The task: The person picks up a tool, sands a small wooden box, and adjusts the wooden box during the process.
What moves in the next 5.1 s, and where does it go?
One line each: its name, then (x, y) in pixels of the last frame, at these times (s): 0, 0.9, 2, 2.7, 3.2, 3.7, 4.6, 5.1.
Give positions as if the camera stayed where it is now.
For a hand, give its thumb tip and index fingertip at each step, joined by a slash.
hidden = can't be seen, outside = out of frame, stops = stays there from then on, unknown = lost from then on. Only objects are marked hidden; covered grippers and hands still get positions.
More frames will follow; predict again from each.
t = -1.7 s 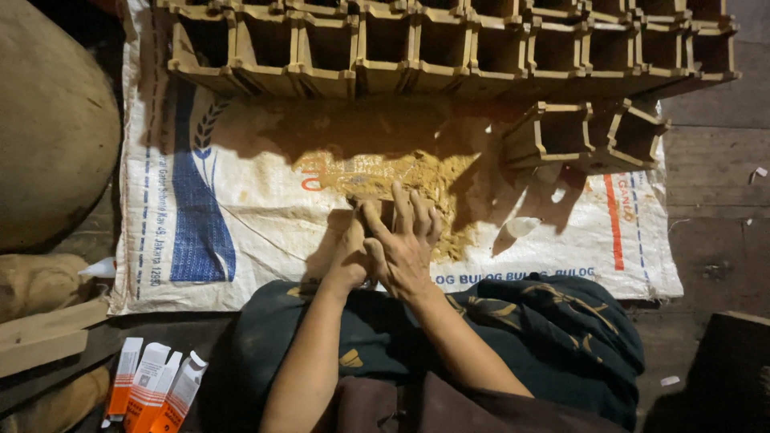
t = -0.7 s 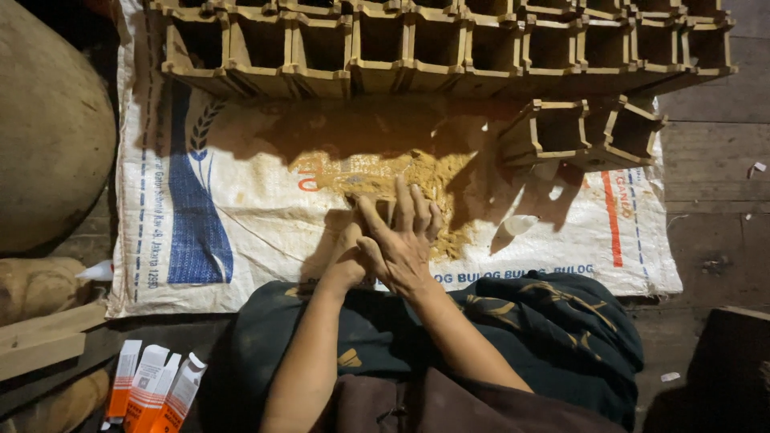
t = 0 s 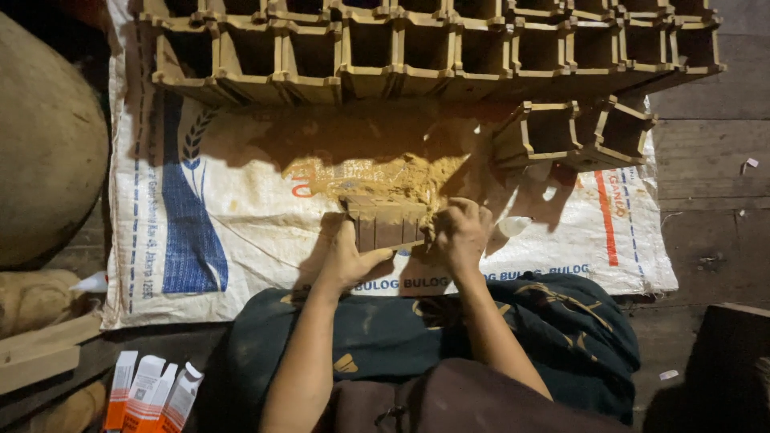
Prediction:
right hand: (441, 225)/(442, 220) (442, 218)/(441, 213) (435, 217)/(436, 211) (375, 237)/(379, 211) (360, 241)/(363, 219) (435, 212)/(435, 203) (419, 215)/(434, 203) (416, 219)/(426, 200)

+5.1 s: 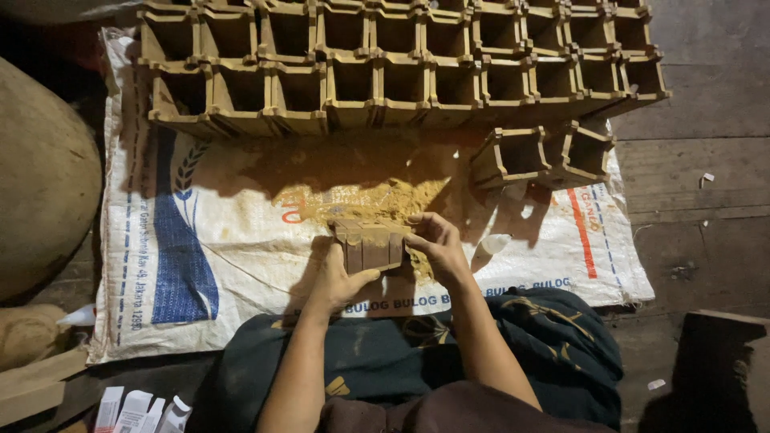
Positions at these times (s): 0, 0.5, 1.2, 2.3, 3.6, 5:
right hand: (402, 237)/(411, 218) (371, 252)/(373, 225) (421, 239)/(425, 242) (398, 234)/(409, 222) (395, 232)/(403, 222) (357, 265)/(355, 247)

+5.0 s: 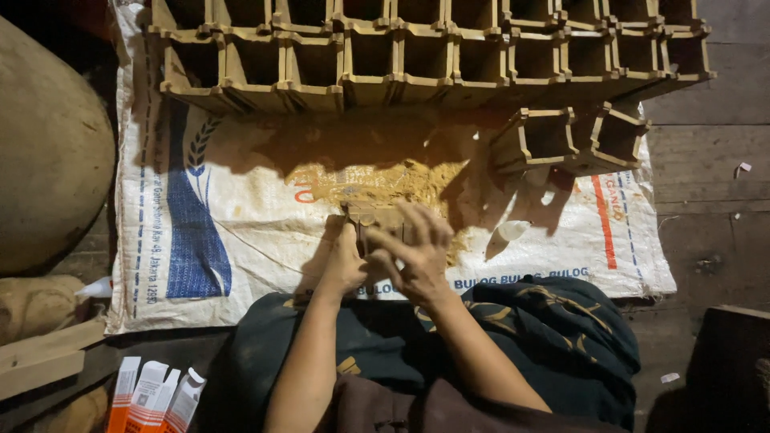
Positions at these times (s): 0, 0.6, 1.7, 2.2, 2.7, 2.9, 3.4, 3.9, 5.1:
small wooden box: (378, 226) (382, 225) (388, 220) (393, 226) stops
small white glue bottle: (514, 230) (514, 230) (514, 230) (521, 229) (504, 233) (461, 254) (409, 260) (409, 263) (384, 231)
left hand: (392, 258)/(370, 233) (390, 253)/(372, 230) (396, 249)/(368, 228) (355, 246)/(362, 228) (363, 254)/(360, 248) (379, 236)/(378, 220) (376, 236)/(374, 213) (370, 222)/(365, 207) (401, 261)/(380, 227)
right hand: (372, 249)/(371, 230) (381, 242)/(378, 217) (520, 262)/(551, 241) (501, 228)/(525, 220) (495, 232)/(500, 230) (454, 260)/(465, 255) (406, 268)/(414, 263) (409, 272)/(416, 262) (394, 238)/(398, 226)

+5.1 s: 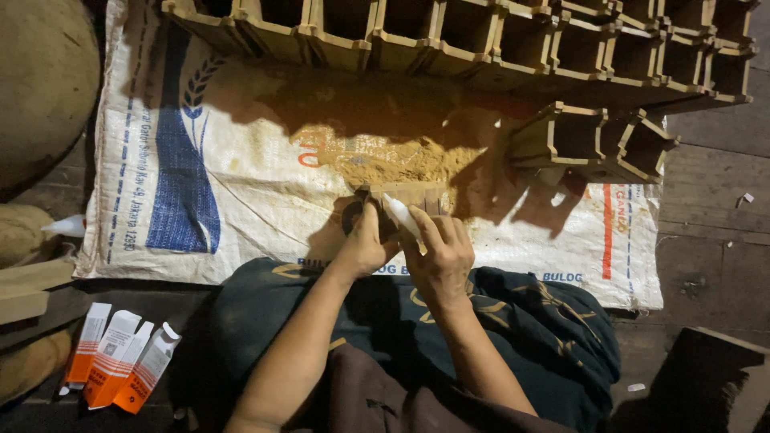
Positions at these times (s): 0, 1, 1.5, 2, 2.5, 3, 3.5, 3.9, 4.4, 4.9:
small white glue bottle: (401, 215) (389, 213) (389, 213) (390, 213) (396, 213) (407, 211) (420, 211) (430, 211) (440, 210) (450, 209)
left hand: (404, 245)/(385, 207) (404, 240)/(390, 198) (409, 233)/(398, 222) (402, 227)/(397, 202) (409, 241)/(395, 200) (398, 245)/(385, 199) (405, 244)/(388, 210) (391, 247)/(385, 214) (395, 248)/(386, 208) (391, 245)/(382, 206)
right hand: (405, 222)/(411, 211) (399, 219)/(395, 210) (401, 222)/(394, 211) (401, 220)/(393, 211) (407, 223)/(401, 211) (414, 218)/(412, 209) (426, 218)/(424, 209) (434, 216)/(436, 209) (446, 213)/(447, 208) (451, 211)/(457, 206)

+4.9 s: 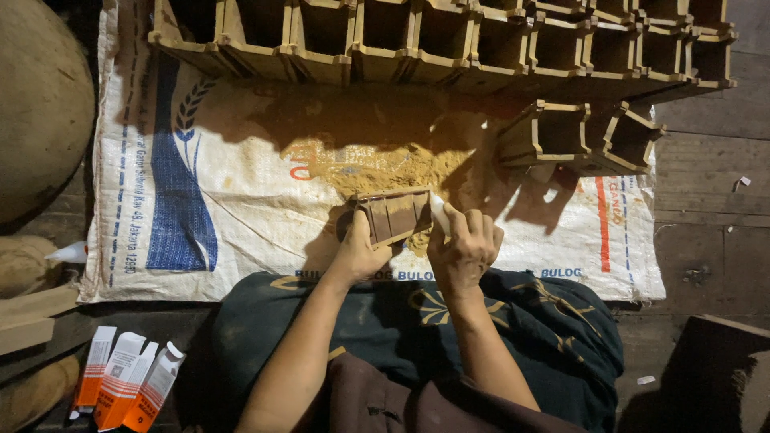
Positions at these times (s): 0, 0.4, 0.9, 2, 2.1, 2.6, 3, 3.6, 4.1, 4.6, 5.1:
small wooden box: (393, 216) (395, 212) (326, 173) (345, 181) (348, 189) (375, 203) (382, 208) (380, 210) (378, 210) (370, 202) (375, 204)
small white glue bottle: (440, 213) (478, 208) (542, 228) (528, 221) stops
left hand: (385, 252)/(375, 214) (376, 253)/(369, 227) (344, 215)/(331, 205) (306, 190)/(305, 182) (322, 182)/(323, 176) (339, 216)/(343, 201) (352, 217)/(356, 201) (352, 210)/(358, 216) (359, 206)/(356, 223) (349, 212)/(353, 220) (340, 218)/(348, 207)
right hand: (441, 216)/(446, 210) (473, 215)/(486, 208) (528, 220)/(550, 224) (417, 184)/(422, 185) (418, 197)/(421, 199) (403, 224)/(411, 212) (402, 233)/(419, 219) (401, 228)/(422, 214) (401, 222)/(425, 208) (434, 200)/(437, 197) (400, 226)/(415, 211)

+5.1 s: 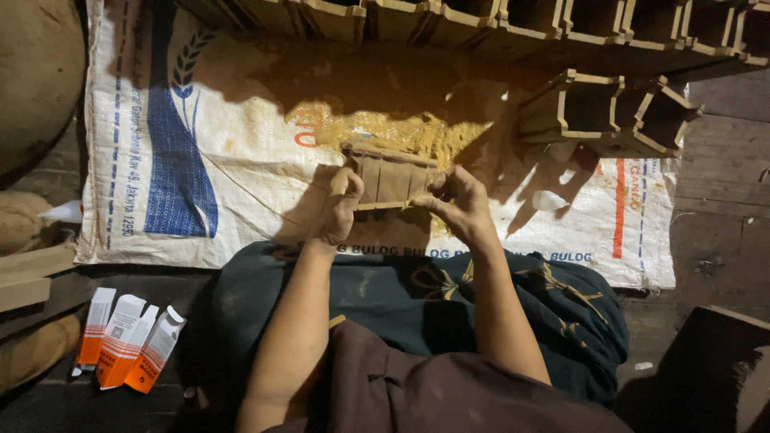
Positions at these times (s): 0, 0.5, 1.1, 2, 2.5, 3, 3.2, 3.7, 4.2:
small wooden box: (389, 177) (377, 171) (387, 179) (388, 177) (382, 170) (380, 168) (379, 168) (377, 164) (372, 162)
left hand: (351, 190)/(359, 178) (335, 183)/(352, 168) (346, 185)/(359, 179) (353, 179)/(366, 179) (351, 182)/(355, 170) (346, 186)/(353, 165) (353, 189)/(359, 168) (356, 179)/(357, 159) (328, 171)/(344, 152)
right hand: (415, 201)/(432, 186) (434, 137)/(435, 126) (414, 204)/(428, 191) (404, 197)/(432, 179) (451, 177)/(453, 168) (426, 181)/(433, 190) (387, 195)/(390, 188) (416, 192)/(419, 184) (434, 175)/(439, 178)

